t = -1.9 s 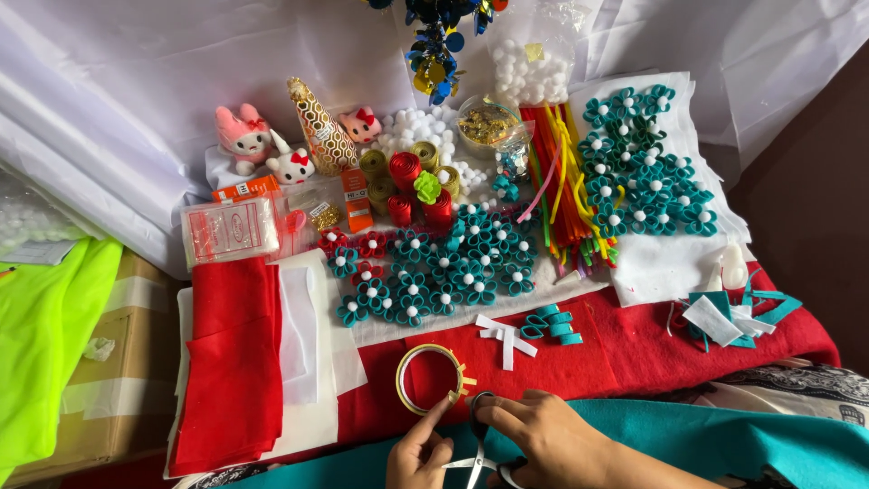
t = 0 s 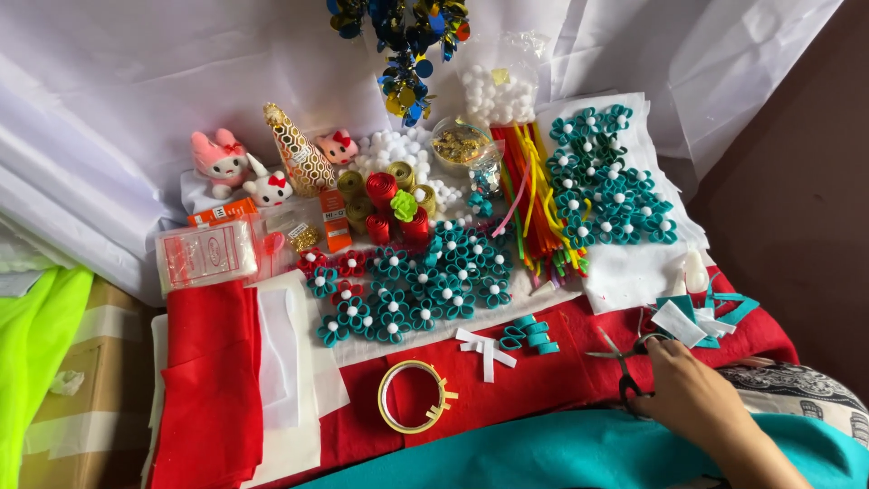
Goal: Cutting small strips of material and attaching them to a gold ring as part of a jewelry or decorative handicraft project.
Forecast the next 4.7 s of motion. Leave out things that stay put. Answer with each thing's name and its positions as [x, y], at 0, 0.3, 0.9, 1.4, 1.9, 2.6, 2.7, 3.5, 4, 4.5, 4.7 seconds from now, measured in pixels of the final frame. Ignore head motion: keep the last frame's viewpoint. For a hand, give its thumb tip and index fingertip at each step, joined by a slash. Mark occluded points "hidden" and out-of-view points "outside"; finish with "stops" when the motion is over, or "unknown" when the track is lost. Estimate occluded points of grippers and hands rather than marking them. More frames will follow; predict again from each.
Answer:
black-handled scissors: [625, 360] [604, 355] stops
small white felt strip: [489, 361] [489, 361] [494, 358] [502, 422] [494, 423] [500, 424] [500, 423] [434, 446] [427, 421] [438, 419] [445, 421]
right hand: [631, 403]/[649, 338] [592, 376]/[609, 353] [508, 389]/[498, 383] [503, 429]/[501, 423] [504, 430]/[498, 423] [504, 432]/[509, 424] [505, 432]/[512, 425] [468, 388]/[470, 392] [447, 378]/[448, 379] [456, 409]/[455, 411] [458, 417]/[456, 419]

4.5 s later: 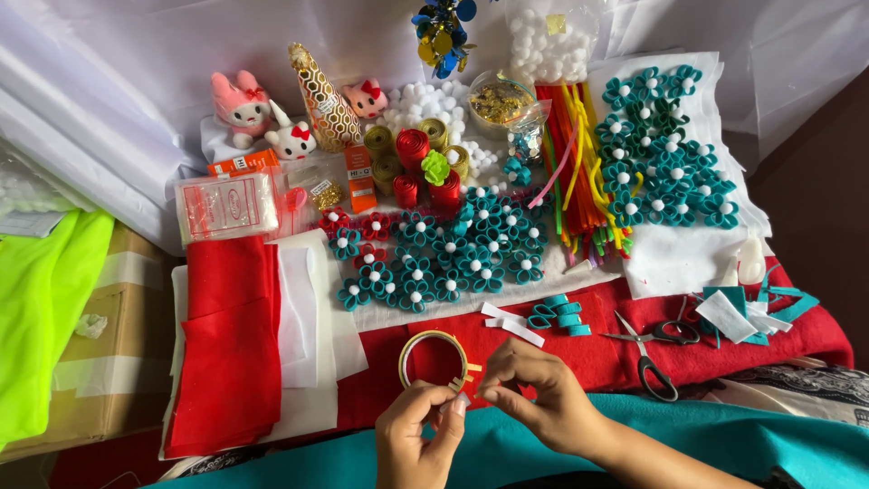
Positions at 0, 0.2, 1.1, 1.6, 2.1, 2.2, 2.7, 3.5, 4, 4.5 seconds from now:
small white felt strip: [462, 398] [471, 403] [492, 411] [501, 411] [506, 404] [506, 404] [496, 402] [497, 408] [501, 409] [506, 417]
left hand: [461, 398]/[463, 408] [471, 403]/[472, 413] [491, 414]/[494, 416] [502, 415]/[497, 408] [507, 419]/[494, 398] [510, 419]/[496, 396] [494, 407]/[490, 395] [495, 412]/[489, 391] [501, 416]/[495, 396] [506, 421]/[499, 405]
right hand: [485, 392]/[482, 394] [488, 402]/[484, 403] [516, 412]/[525, 407] [512, 419]/[506, 413] [519, 398]/[518, 405] [519, 398]/[518, 406] [519, 411]/[510, 395] [530, 415]/[528, 411] [523, 426]/[518, 397] [519, 428]/[520, 418]

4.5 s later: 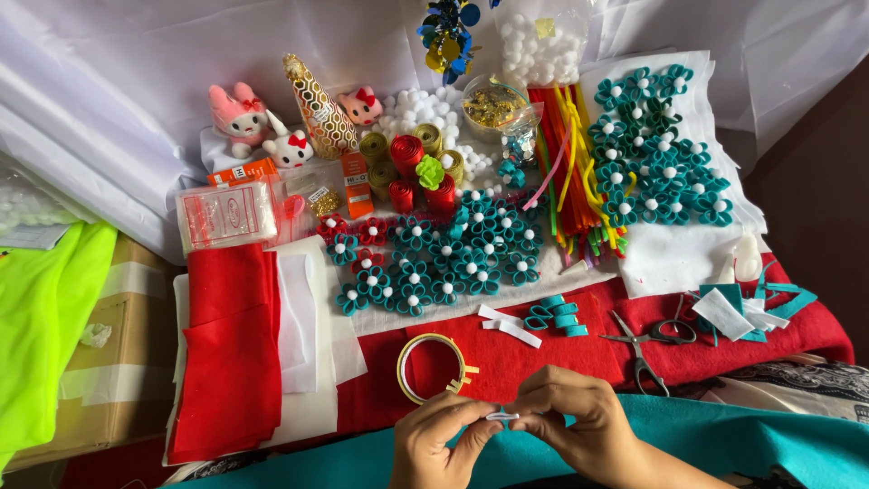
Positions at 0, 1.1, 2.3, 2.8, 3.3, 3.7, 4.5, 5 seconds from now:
small white felt strip: [501, 416] [504, 411] hidden hidden hidden hidden hidden [546, 364]
small white felt strip: [521, 336] [521, 336] [521, 336] [512, 338] [495, 432] [498, 412] [385, 379] [405, 387]
left hand: [500, 419]/[494, 404] [502, 417]/[497, 405] [440, 396]/[441, 394] [455, 397]/[457, 404] [493, 403]/[497, 390] [495, 409]/[505, 395] [394, 377]/[399, 365] [415, 383]/[423, 375]
right hand: [513, 426]/[514, 416] [515, 425]/[515, 406] [518, 341]/[522, 334] [503, 339]/[505, 336] [508, 438]/[500, 437] [509, 411]/[509, 406] [495, 370]/[492, 367] [470, 388]/[474, 375]

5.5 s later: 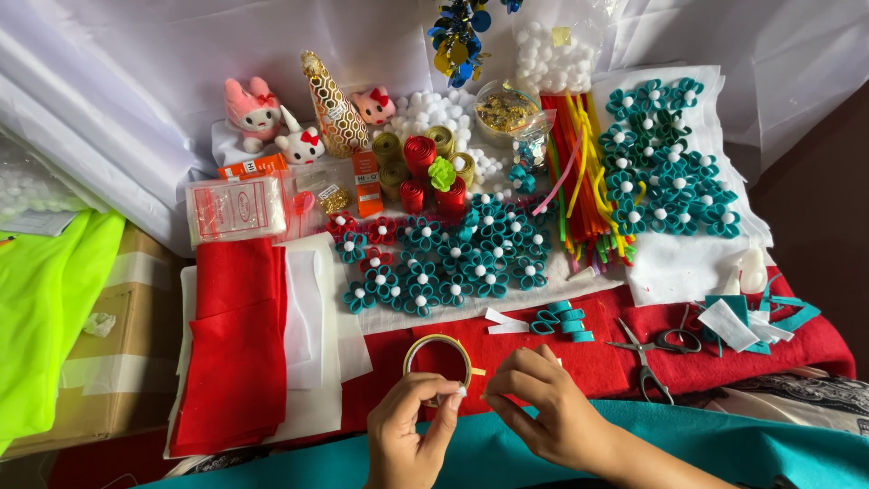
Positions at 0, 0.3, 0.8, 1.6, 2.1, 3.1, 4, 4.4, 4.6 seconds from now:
small white felt strip: [459, 391] [472, 401] [478, 403] [475, 401] [479, 403] [497, 393] [494, 401] [508, 372] [537, 348]
left hand: [457, 394]/[455, 386] [469, 403]/[467, 400] [481, 409]/[476, 401] [484, 402]/[468, 387] [486, 405]/[470, 390] [491, 401]/[479, 379] [497, 406]/[482, 379] [505, 410]/[474, 357] [451, 376]/[444, 365]
right hand: [488, 397]/[486, 398] [487, 409]/[483, 407] [482, 403]/[486, 398] [494, 401]/[499, 401] [498, 409]/[496, 407] [511, 401]/[503, 395] [505, 417]/[496, 380] [513, 378]/[514, 361] [534, 351]/[540, 349]

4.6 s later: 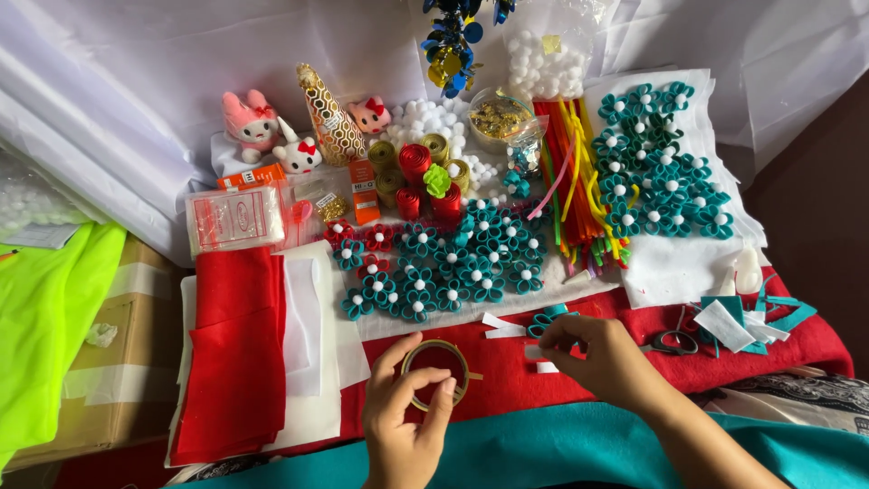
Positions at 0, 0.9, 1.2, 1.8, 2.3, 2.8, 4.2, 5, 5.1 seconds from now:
small white felt strip: [501, 323] [501, 323] [501, 323] [501, 323] [504, 320] [480, 371] [517, 399] [495, 387] [469, 378]
left hand: [451, 381]/[444, 370] [423, 383]/[420, 376] [433, 393]/[429, 385] [459, 393]/[453, 395] [467, 393]/[474, 381] [486, 373]/[491, 350] [518, 405]/[528, 390] [493, 390]/[495, 384] [470, 380]/[471, 378]
right hand: [534, 355]/[539, 353] [561, 344]/[549, 343] [509, 381]/[529, 388] [524, 323]/[524, 320] [505, 314]/[502, 310] [501, 407]/[508, 411] [522, 401]/[526, 389] [506, 386]/[507, 380] [493, 379]/[495, 375]

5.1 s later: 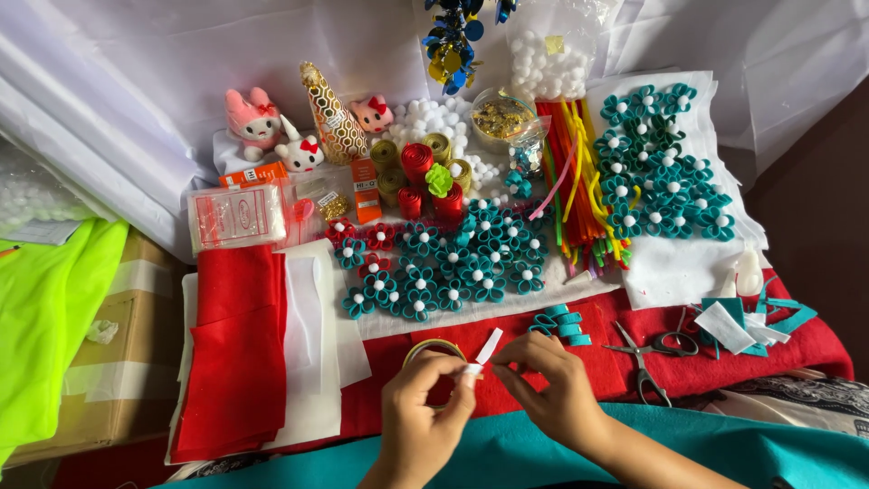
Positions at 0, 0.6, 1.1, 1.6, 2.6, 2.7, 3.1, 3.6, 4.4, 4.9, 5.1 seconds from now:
small white felt strip: [471, 369] [440, 381] [475, 383] [482, 379] [489, 378] [491, 379] [499, 385] [496, 386] [504, 392] [490, 396] [493, 401]
left hand: [471, 374]/[472, 371] [439, 384]/[441, 378] [473, 390]/[477, 386] [481, 385]/[484, 382] [491, 386]/[492, 379] [493, 389]/[493, 379] [494, 390]/[495, 384] [496, 392]/[496, 385] [500, 395]/[501, 387] [499, 400]/[487, 382] [502, 407]/[490, 398]
right hand: [494, 374]/[496, 369] [454, 388]/[459, 384] [491, 384]/[481, 380] [497, 383]/[486, 373] [500, 380]/[492, 372] [501, 382]/[494, 373] [515, 390]/[510, 381] [520, 393]/[513, 385] [512, 394]/[511, 383] [509, 404]/[510, 397] [510, 408]/[505, 396]

